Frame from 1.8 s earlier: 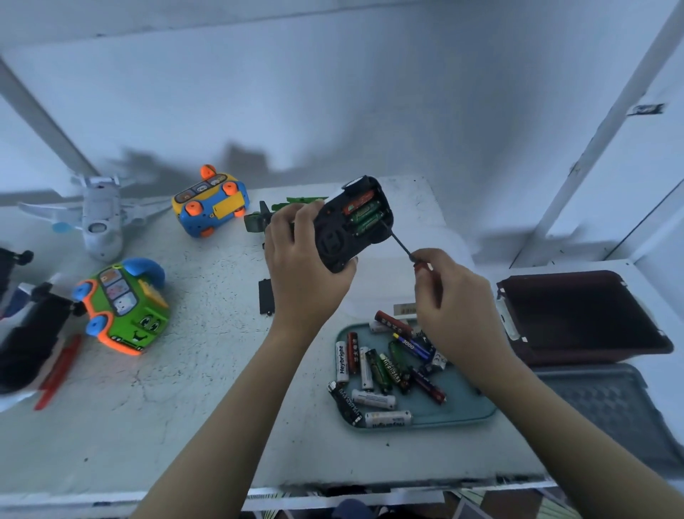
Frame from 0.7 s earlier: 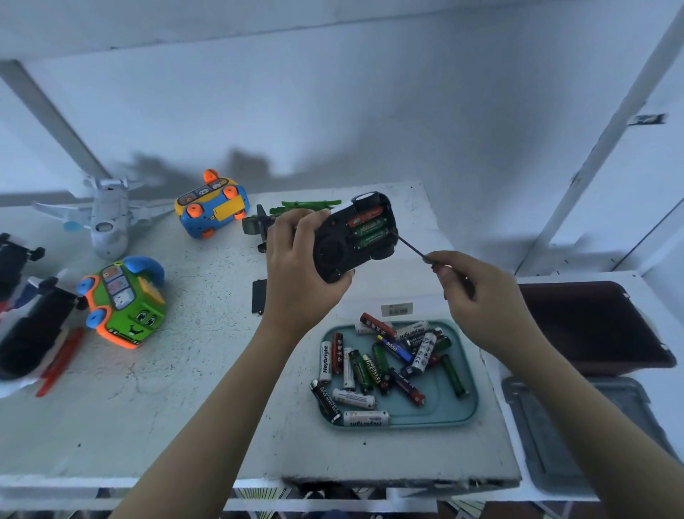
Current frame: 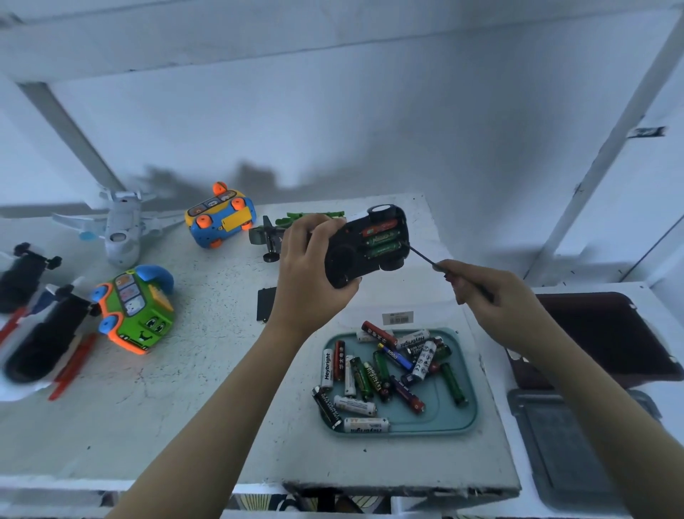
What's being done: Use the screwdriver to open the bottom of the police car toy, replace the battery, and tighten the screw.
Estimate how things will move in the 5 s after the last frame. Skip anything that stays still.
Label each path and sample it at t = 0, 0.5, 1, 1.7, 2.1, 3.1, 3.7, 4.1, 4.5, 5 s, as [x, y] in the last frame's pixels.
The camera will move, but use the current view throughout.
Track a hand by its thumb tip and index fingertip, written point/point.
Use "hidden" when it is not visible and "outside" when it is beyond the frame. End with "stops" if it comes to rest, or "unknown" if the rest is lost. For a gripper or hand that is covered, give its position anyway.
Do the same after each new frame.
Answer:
black and white toy police car: [363, 245] [355, 237] [347, 228] [338, 227] [343, 237] [332, 241] [338, 240] [342, 239] [343, 243] [340, 251]
red-handled screwdriver: [446, 271] [414, 281] [384, 279] [380, 293] [400, 279] [400, 297] [366, 266] [343, 288] [357, 295] [360, 294]
green battery: [385, 248] [374, 239] [366, 231] [365, 234] [401, 270] stops
green battery: [383, 239] [370, 229] [361, 220] [347, 220] [357, 229] [348, 266] hidden hidden hidden hidden
red battery: [379, 228] [368, 219] [360, 212] [349, 212] [360, 221] [345, 223] [358, 223] [360, 223] [365, 226] [365, 232]
left hand: [357, 270]/[339, 219] [349, 263]/[327, 216] [344, 257]/[319, 213] [331, 256]/[309, 214] [334, 263]/[315, 217] [327, 270]/[303, 224] [335, 265]/[309, 219] [332, 269]/[319, 222] [334, 270]/[318, 221] [336, 280]/[316, 227]
right hand: [454, 279]/[431, 263] [417, 286]/[399, 271] [381, 280]/[370, 274] [377, 292]/[376, 292] [406, 281]/[398, 280] [409, 294]/[394, 300] [371, 266]/[360, 269] [344, 285]/[347, 286] [357, 291]/[356, 294] [360, 287]/[359, 289]

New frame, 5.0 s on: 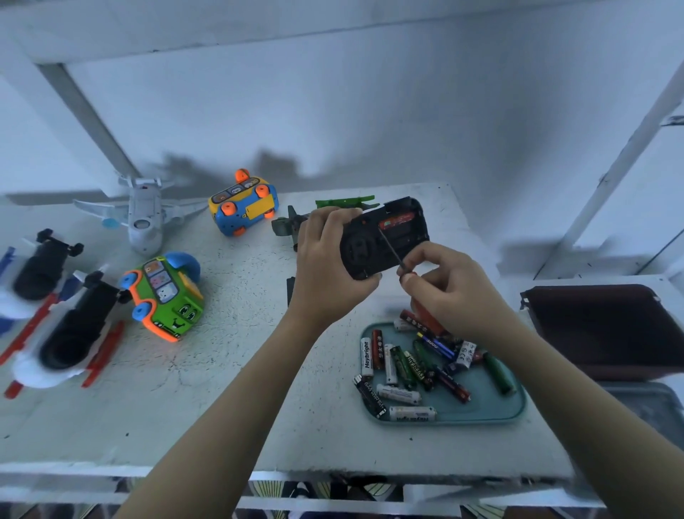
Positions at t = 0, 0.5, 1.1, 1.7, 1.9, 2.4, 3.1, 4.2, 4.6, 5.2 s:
black and white toy police car: [382, 238] [370, 229] [296, 256] [270, 326] [272, 332] [293, 328] stops
red-handled screwdriver: [411, 280] [415, 299] [365, 332] [315, 363] [288, 379] stops
red battery: [397, 220] [403, 239] [441, 283] stops
black Eveready battery: [371, 397] [371, 397] [371, 397] [371, 397] [371, 397] [355, 347] [296, 301] stops
white battery: [413, 413] [413, 413] [413, 413] [413, 413] [413, 413] [413, 413] [413, 413] [413, 413] [398, 413] [327, 307]
left hand: [377, 267]/[356, 213] [356, 257]/[345, 209] [325, 279]/[266, 262] [301, 346]/[241, 322] [285, 347]/[243, 312] [308, 346]/[269, 304] [314, 365]/[263, 292] stops
right hand: [406, 274]/[406, 276] [414, 291]/[408, 293] [372, 309]/[374, 315] [330, 323]/[348, 322] [331, 343]/[355, 342] [347, 358]/[347, 350] [289, 286]/[299, 281] [360, 374]/[371, 371] [383, 415]/[379, 411] [313, 315]/[314, 307]

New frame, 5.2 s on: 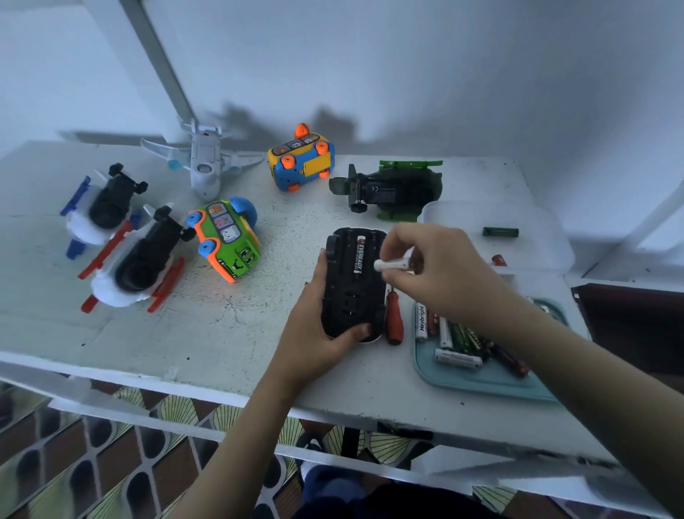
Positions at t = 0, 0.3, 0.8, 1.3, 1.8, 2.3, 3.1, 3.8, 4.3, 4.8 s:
black and white toy police car: [355, 284] [353, 282] [347, 283] [351, 283] [356, 282] [357, 282] [356, 282] [348, 285] [354, 282] [335, 287]
black Eveready battery: [359, 256] [357, 255] [358, 252] [357, 255] [359, 252] [359, 252] [359, 254] [354, 263] [359, 249] [326, 257]
white battery: [392, 264] [372, 257] [371, 258] [370, 260] [371, 251] [371, 254] [372, 254] [371, 251] [371, 249] [339, 256]
white battery: [421, 320] [421, 320] [421, 320] [421, 320] [421, 320] [421, 320] [415, 277] [340, 257] [344, 248] [312, 259]
left hand: [374, 321]/[327, 243] [372, 321]/[326, 243] [370, 322]/[327, 244] [370, 323]/[328, 245] [373, 322]/[328, 244] [374, 320]/[330, 243] [376, 321]/[330, 244] [367, 324]/[328, 242] [368, 323]/[331, 247] [364, 323]/[294, 244]
right hand: [380, 268]/[382, 261] [373, 258]/[367, 253] [366, 276]/[369, 281] [357, 269]/[366, 247] [356, 266]/[370, 210] [400, 271]/[395, 257] [403, 293]/[405, 258] [341, 269]/[356, 266] [341, 270]/[362, 193] [317, 274]/[322, 211]

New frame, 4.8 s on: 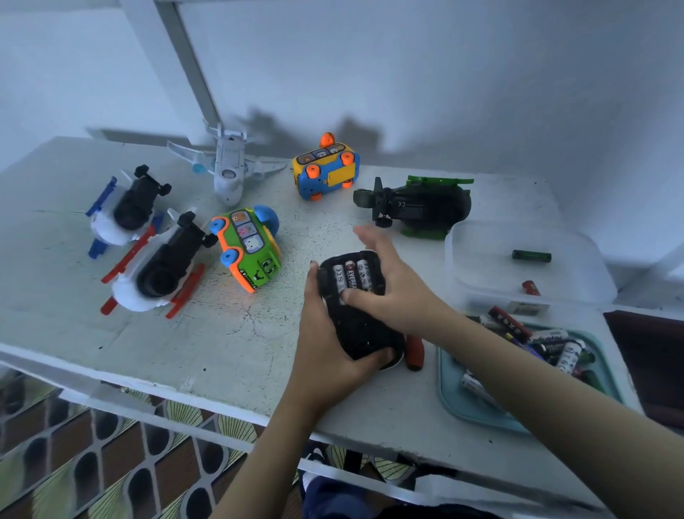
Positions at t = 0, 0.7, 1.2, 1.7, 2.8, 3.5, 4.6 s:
black and white toy police car: [359, 306] [346, 294] stops
black Eveready battery: [352, 275] [337, 268] [337, 268] [338, 267] hidden hidden hidden
white battery: [364, 274] [350, 265] [349, 265] [350, 265] hidden hidden hidden
white battery: [340, 278] [325, 271] [325, 272] [325, 270] hidden hidden hidden
black battery cover: hidden [382, 276] [387, 276] [411, 271] [341, 267] stops
left hand: [388, 346]/[318, 259] [372, 322]/[301, 258] [369, 322]/[301, 259] [369, 326]/[310, 256] [368, 325]/[326, 259] [369, 324]/[330, 254] [369, 323]/[321, 251]
right hand: [341, 292]/[349, 227] [362, 247]/[393, 255] [364, 255]/[388, 261] [396, 242]/[401, 249] [357, 255]/[371, 288] [360, 251]/[365, 288] [360, 275]/[357, 292]

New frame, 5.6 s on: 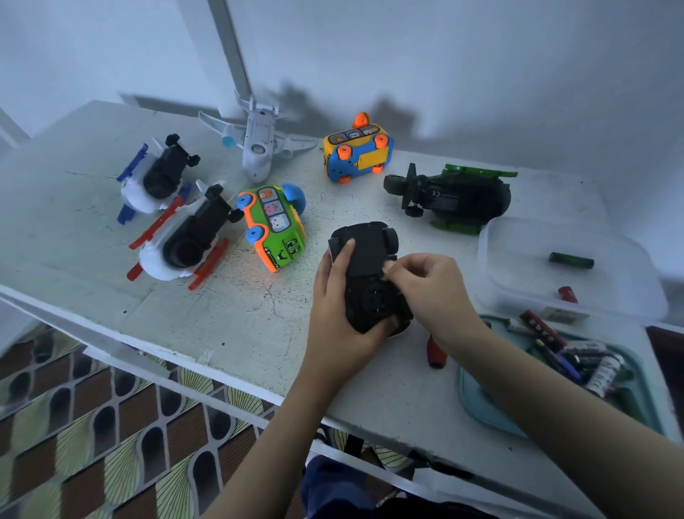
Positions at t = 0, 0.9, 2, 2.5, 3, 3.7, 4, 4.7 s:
black and white toy police car: [369, 278] [357, 275] [329, 274] [344, 275] [351, 275] stops
black battery cover: [367, 251] [352, 252] [319, 250] [338, 251] [346, 251] stops
tiny screw: hidden hidden [400, 276] [391, 266] [385, 264] [371, 284] [371, 287] [382, 270]
left hand: [393, 315]/[352, 238] [382, 312]/[341, 239] [356, 309]/[305, 241] [366, 313]/[323, 238] [367, 307]/[331, 236] [362, 286]/[366, 279] [362, 287]/[364, 280] [384, 298]/[310, 231]
right hand: [385, 259]/[381, 277] [402, 244]/[398, 262] [400, 264]/[399, 259] [397, 264]/[401, 264] [382, 263]/[384, 264] [371, 281]/[378, 262] [371, 285]/[375, 268] [380, 270]/[380, 277]

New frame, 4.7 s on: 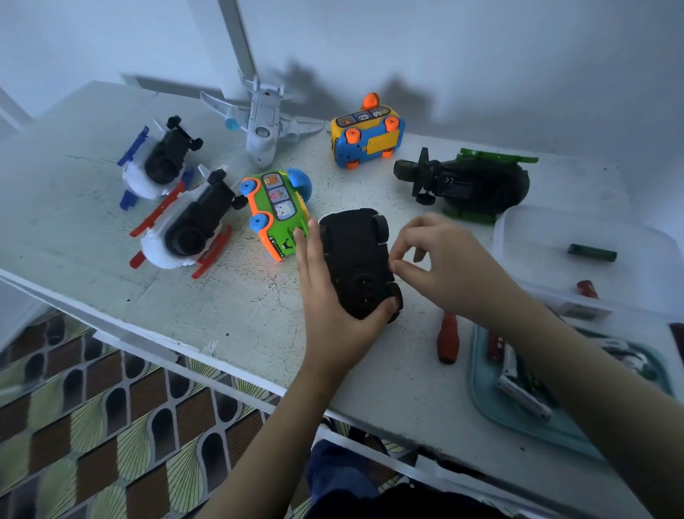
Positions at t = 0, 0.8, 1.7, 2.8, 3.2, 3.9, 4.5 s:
tiny screw: [391, 261] hidden hidden hidden [385, 250] [384, 252] [378, 259]
left hand: [393, 291]/[316, 220] [399, 299]/[319, 215] [400, 296]/[320, 214] [395, 297]/[321, 219] [394, 297]/[318, 218] [392, 302]/[318, 219] [389, 306]/[320, 222]
right hand: [389, 261]/[390, 269] [380, 257]/[392, 269] [383, 253]/[383, 262] [382, 260]/[380, 264] [391, 250]/[386, 249] [385, 248]/[385, 246] [381, 257]/[378, 257]

